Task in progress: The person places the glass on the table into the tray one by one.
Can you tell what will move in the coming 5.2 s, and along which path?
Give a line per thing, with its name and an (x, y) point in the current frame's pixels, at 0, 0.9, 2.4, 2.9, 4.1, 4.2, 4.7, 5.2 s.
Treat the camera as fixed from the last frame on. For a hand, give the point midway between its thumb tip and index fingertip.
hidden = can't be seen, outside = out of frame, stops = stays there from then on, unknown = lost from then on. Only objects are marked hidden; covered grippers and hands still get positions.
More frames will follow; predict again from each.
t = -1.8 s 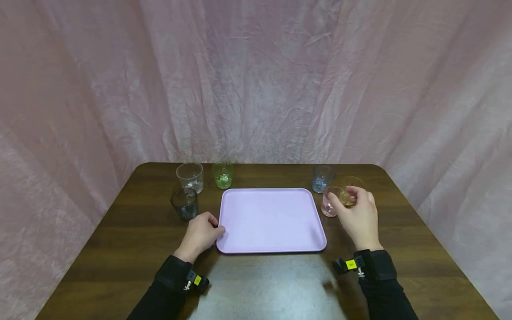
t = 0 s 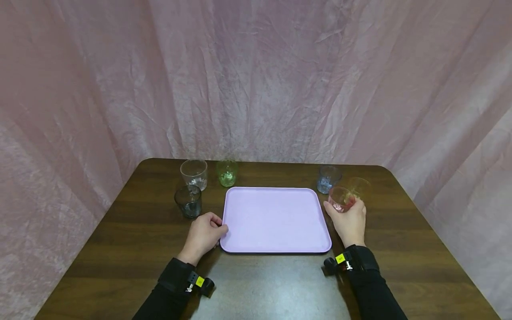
pink glass: (340, 200) (340, 196) (323, 180) (311, 177) (282, 174) (280, 174) (270, 175) (262, 176)
right hand: (337, 200) (336, 196) (318, 181) (308, 178) (279, 173) (276, 174) (267, 175) (259, 176)

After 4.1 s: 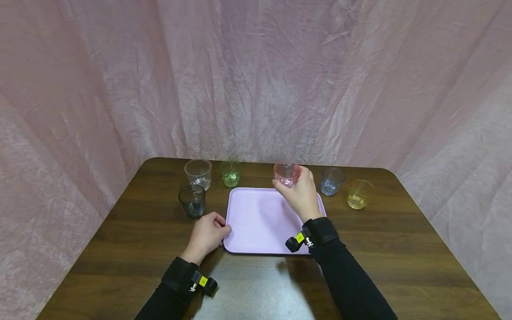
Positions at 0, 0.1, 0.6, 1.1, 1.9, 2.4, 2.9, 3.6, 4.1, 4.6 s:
pink glass: (286, 175) (284, 175) (274, 175) (266, 177) (254, 182) (250, 187) (246, 189) stops
right hand: (283, 174) (280, 175) (272, 176) (263, 177) (252, 182) (248, 187) (244, 189) (244, 190) (253, 184) (273, 176)

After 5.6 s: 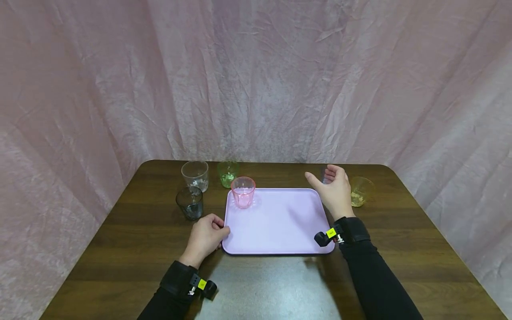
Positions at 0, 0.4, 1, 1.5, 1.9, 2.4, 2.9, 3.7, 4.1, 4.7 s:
right hand: (315, 170) (329, 171) (351, 170) (361, 176) (368, 177) (364, 186) (359, 189) (356, 191) (357, 192) (360, 187)

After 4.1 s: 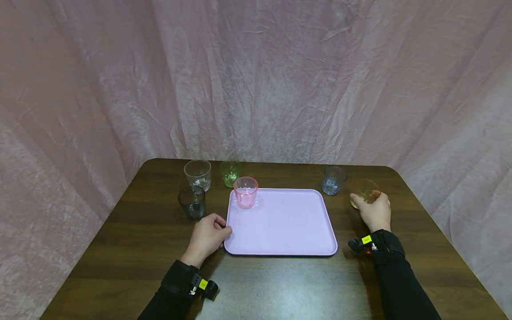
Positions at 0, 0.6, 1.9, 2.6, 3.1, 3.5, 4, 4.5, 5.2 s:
yellow glass: (363, 193) (367, 190) (365, 177) (353, 173) (344, 171) (336, 170) (325, 169) (316, 169) (304, 173)
right hand: (361, 193) (364, 189) (361, 176) (349, 172) (338, 170) (331, 169) (320, 169) (311, 170) (299, 173)

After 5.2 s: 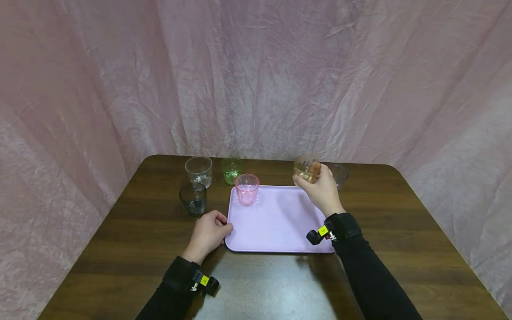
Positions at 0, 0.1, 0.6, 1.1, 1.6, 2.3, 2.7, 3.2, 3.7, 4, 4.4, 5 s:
yellow glass: (306, 171) (304, 171) (297, 175) (291, 180) (286, 184) (281, 188) stops
right hand: (301, 171) (299, 172) (292, 176) (286, 181) (282, 186) (278, 188) (276, 189) (275, 190) (278, 187) (280, 184) (283, 180) (290, 174)

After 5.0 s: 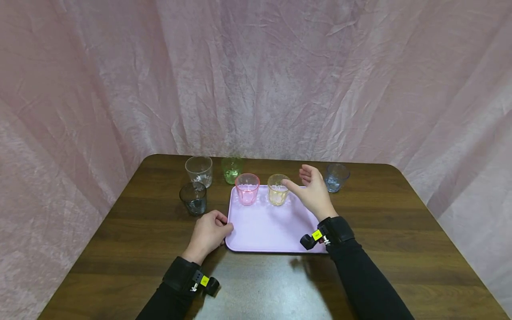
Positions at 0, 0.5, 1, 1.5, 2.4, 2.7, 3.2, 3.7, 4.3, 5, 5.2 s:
right hand: (291, 173) (301, 169) (313, 168) (329, 171) (345, 176) (347, 177) unknown

